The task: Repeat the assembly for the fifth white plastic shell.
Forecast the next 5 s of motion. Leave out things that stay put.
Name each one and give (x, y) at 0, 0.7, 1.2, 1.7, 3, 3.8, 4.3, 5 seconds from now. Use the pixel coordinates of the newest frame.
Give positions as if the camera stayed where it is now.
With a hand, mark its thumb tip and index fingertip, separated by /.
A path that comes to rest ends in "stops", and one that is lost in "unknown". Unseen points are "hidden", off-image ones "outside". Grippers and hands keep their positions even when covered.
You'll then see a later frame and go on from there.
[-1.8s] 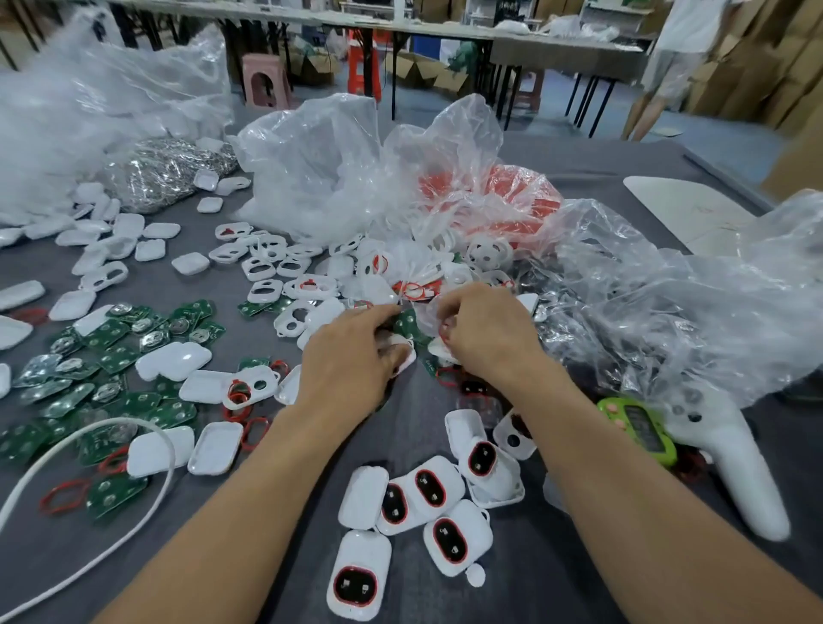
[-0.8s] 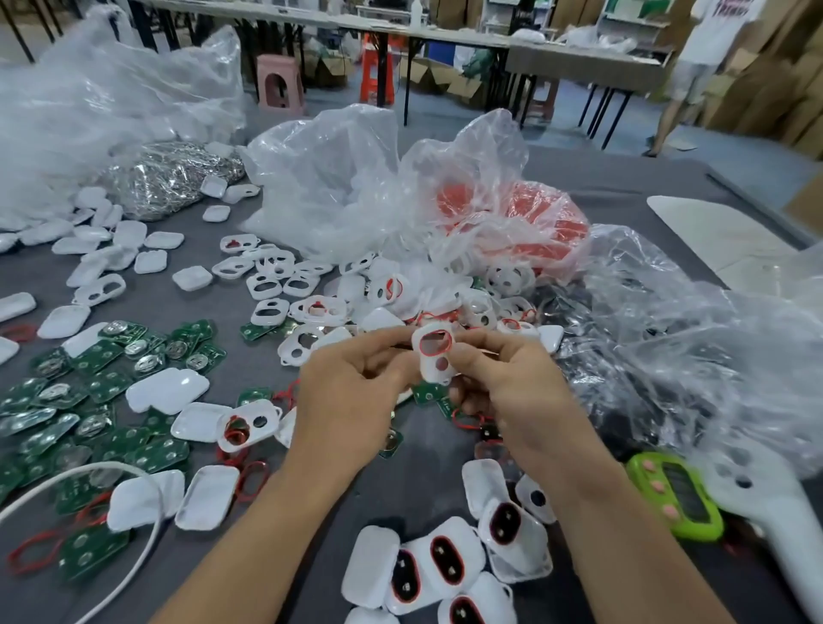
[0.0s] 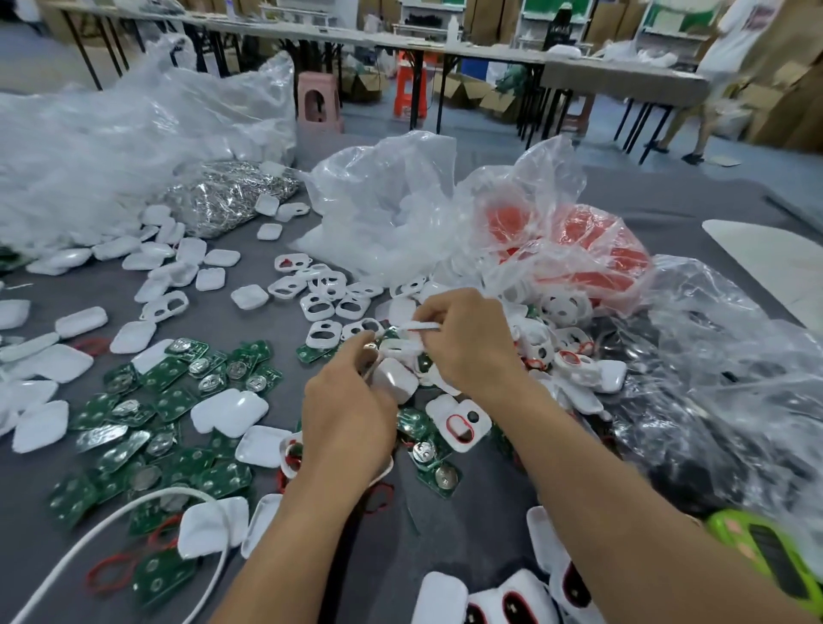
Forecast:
white plastic shell with cutouts: hidden (362, 362) (451, 378) (481, 404) (516, 447) (508, 442) (496, 414) (515, 416)
red oval ring: hidden hidden (543, 409) hidden (525, 423) (512, 419) (503, 417) (512, 418)
left hand: (372, 380)/(375, 330) (368, 363)/(352, 311) (443, 372)/(463, 351) (489, 404)/(489, 380) (522, 432)/(530, 405) (499, 428)/(512, 406) (494, 421)/(498, 389) (500, 430)/(512, 398)
right hand: (433, 331)/(412, 329) (425, 305)/(425, 316) (561, 403)/(548, 399) (517, 457)/(525, 438) (534, 411)/(523, 419) (516, 437)/(499, 394) (508, 416)/(511, 410) (529, 424)/(513, 403)

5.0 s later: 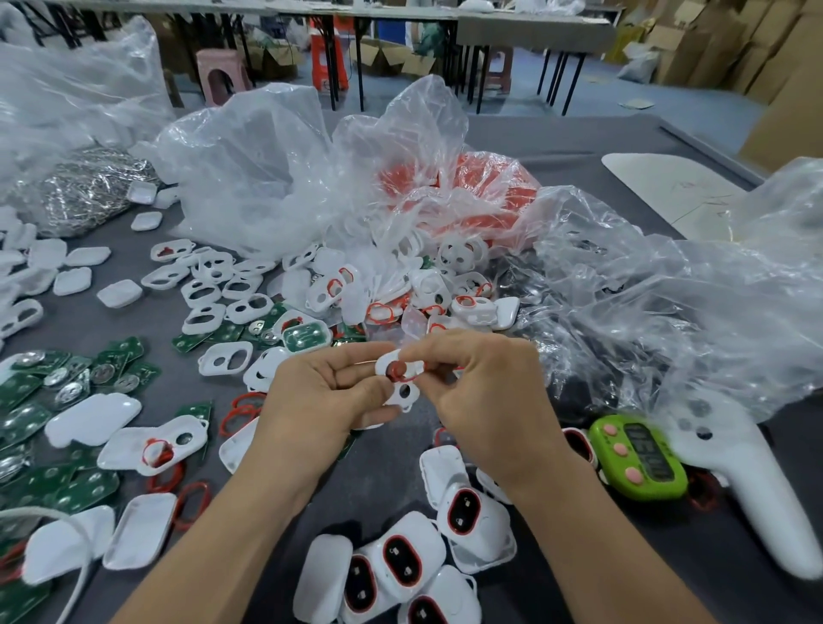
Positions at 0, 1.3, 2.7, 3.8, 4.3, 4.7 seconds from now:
white plastic shell with cutouts: (400, 368) (397, 408) (400, 346) (313, 339) (352, 353) (357, 360)
red oval ring: (397, 371) (397, 394) (397, 344) hidden hidden hidden
left hand: (390, 385)/(396, 351) (399, 407)/(420, 376) (405, 379)/(406, 318) (327, 344)/(322, 340) (334, 319)/(354, 345) (351, 331)/(370, 340)
right hand: (415, 373)/(392, 355) (398, 409)/(404, 374) (404, 361)/(391, 332) (479, 364)/(455, 363) (462, 383)/(450, 381) (428, 369)/(426, 359)

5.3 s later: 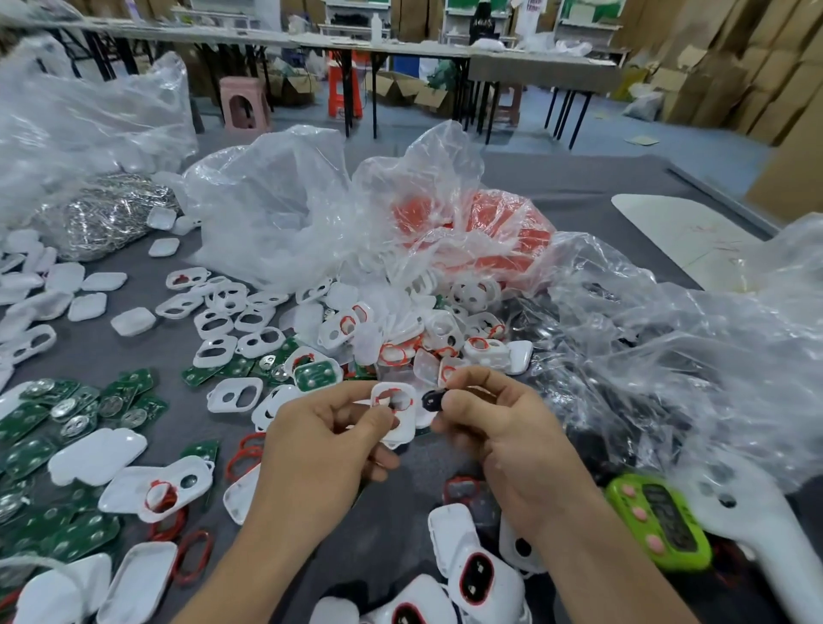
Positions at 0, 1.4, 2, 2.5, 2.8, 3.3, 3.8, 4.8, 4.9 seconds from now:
white plastic shell with cutouts: (393, 413) (385, 411) (416, 413) (408, 414) (402, 417) (412, 417) (404, 425) (371, 404) (368, 397)
black oval insert: (436, 400) (419, 406) (417, 409) (408, 406) (397, 409) (411, 418) (405, 421) (367, 393) (364, 386)
left hand: (384, 409)/(398, 392) (377, 406)/(385, 387) (414, 427)/(420, 402) (406, 418)/(410, 401) (407, 426)/(403, 418) (404, 414)/(414, 422) (400, 417)/(408, 414) (361, 400)/(385, 371) (358, 395)/(383, 368)
right hand: (434, 405)/(443, 392) (433, 408)/(417, 406) (435, 379)/(428, 409) (424, 395)/(418, 406) (405, 398)/(424, 430) (417, 415)/(413, 419) (409, 429)/(394, 424) (488, 346)/(471, 351) (500, 319)/(478, 324)

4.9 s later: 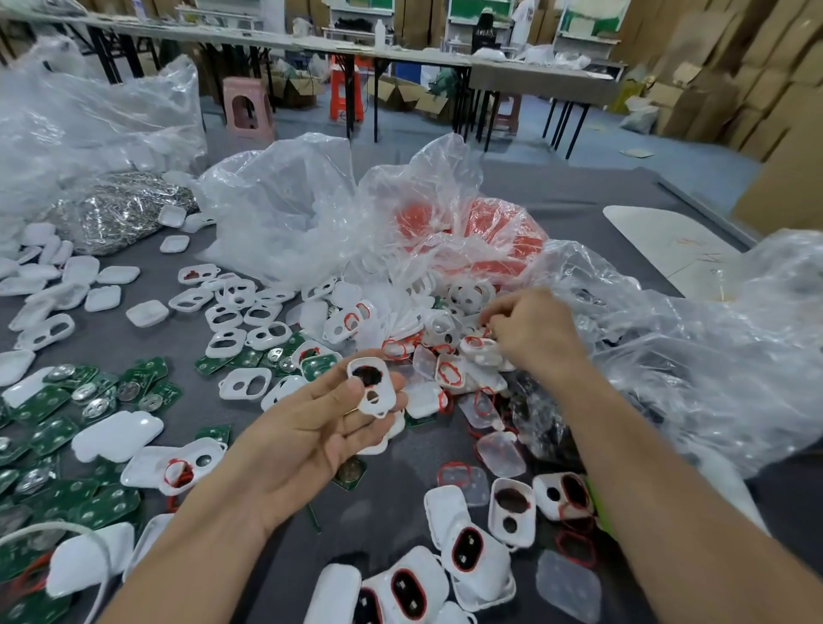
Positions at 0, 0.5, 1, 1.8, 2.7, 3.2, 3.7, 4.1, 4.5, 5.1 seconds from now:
white plastic shell with cutouts: (372, 386) (370, 385) (372, 387) (371, 389) (393, 404) (393, 404) (394, 401) (396, 403) (403, 411) (391, 413)
black oval insert: (368, 376) (367, 374) (368, 377) (368, 378) (392, 392) (390, 393) (391, 390) (394, 391) (402, 401) (387, 403)
small white button: hidden hidden hidden hidden (403, 406) (420, 390) (436, 383) (403, 411) (400, 417) (396, 426)
left hand: (362, 384)/(385, 360) (360, 376)/(387, 356) (365, 380)/(388, 358) (364, 386)/(389, 364) (391, 407)/(410, 379) (393, 403)/(409, 377) (388, 401)/(409, 372) (392, 407)/(410, 372) (401, 438)/(422, 383) (401, 435)/(418, 390)
right hand: (494, 320)/(473, 323) (496, 316)/(495, 311) (476, 332)/(460, 333) (481, 333)/(474, 333) (401, 411)/(404, 398) (417, 393)/(417, 382) (429, 385)/(441, 374) (404, 401)/(398, 395) (403, 416)/(413, 416) (414, 388)/(402, 394)

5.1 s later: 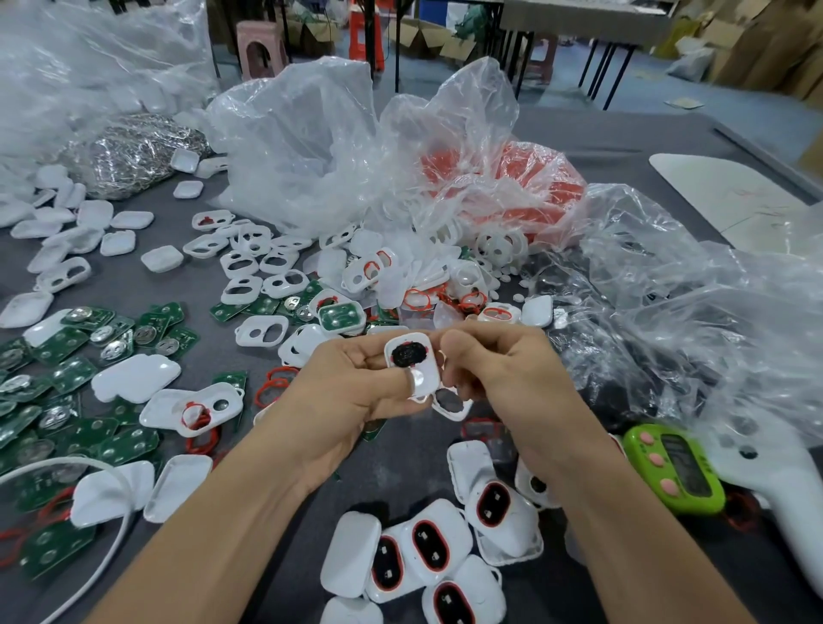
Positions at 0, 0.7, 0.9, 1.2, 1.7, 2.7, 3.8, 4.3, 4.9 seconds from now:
white plastic shell with cutouts: (413, 364) (421, 360) (423, 357) (417, 361) (428, 365) (426, 358) (362, 321) (381, 324) (387, 328)
black oval insert: (409, 354) (419, 351) (421, 346) (416, 352) (422, 355) (423, 345) (357, 312) (376, 316) (383, 318)
translucent silicone cover: hidden hidden hidden hidden hidden hidden (391, 281) (380, 323) (387, 328)
left hand: (423, 388)/(442, 341) (419, 379)/(437, 356) (420, 372)/(435, 365) (414, 378)/(433, 365) (418, 373)/(439, 343) (411, 346)/(442, 324) (350, 315)/(376, 291) (373, 327)/(391, 290) (379, 329)/(399, 292)
right hand: (438, 339)/(425, 344) (434, 351)/(433, 342) (435, 347)/(435, 339) (423, 358)/(426, 354) (425, 348)/(427, 354) (426, 361)/(436, 299) (405, 301)/(404, 288) (392, 332)/(392, 326) (388, 326)/(390, 303)

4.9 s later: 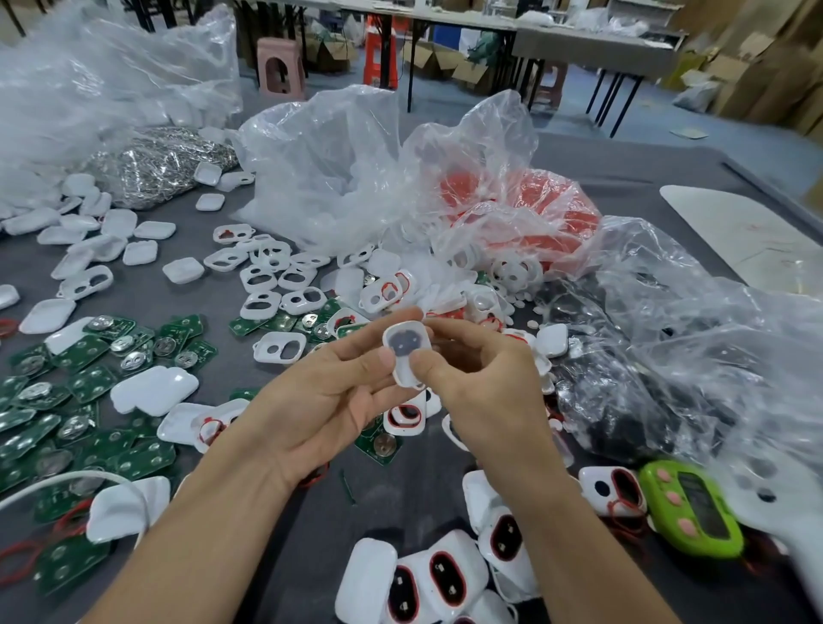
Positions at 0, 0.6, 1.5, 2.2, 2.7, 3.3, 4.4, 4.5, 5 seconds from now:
white plastic shell with cutouts: (409, 352) (404, 348) (270, 282) (276, 283) (292, 290) (318, 304) (418, 363) stops
black oval insert: (405, 342) (399, 339) (260, 276) (267, 275) (283, 283) (311, 295) (415, 351) stops
translucent silicone cover: (409, 352) (404, 348) (270, 282) (276, 283) (292, 290) (318, 304) (418, 363) stops
green circuit board: hidden hidden (359, 341) (347, 376) (427, 429) (435, 459) (472, 356) (461, 350) (474, 359)
left hand: (401, 353)/(421, 316) (408, 366)/(418, 313) (254, 284)/(269, 252) (261, 287)/(283, 249) (280, 290)/(294, 259) (316, 308)/(323, 266) (407, 360)/(432, 330) (416, 365)/(438, 334) (414, 373)/(433, 327)
right hand: (410, 351)/(413, 328) (397, 346)/(382, 370) (369, 331)/(351, 325) (353, 374)/(335, 369) (414, 439)/(406, 425) (466, 475)/(444, 468) (463, 363)/(468, 342) (464, 359)/(471, 347) (472, 370)/(485, 360)

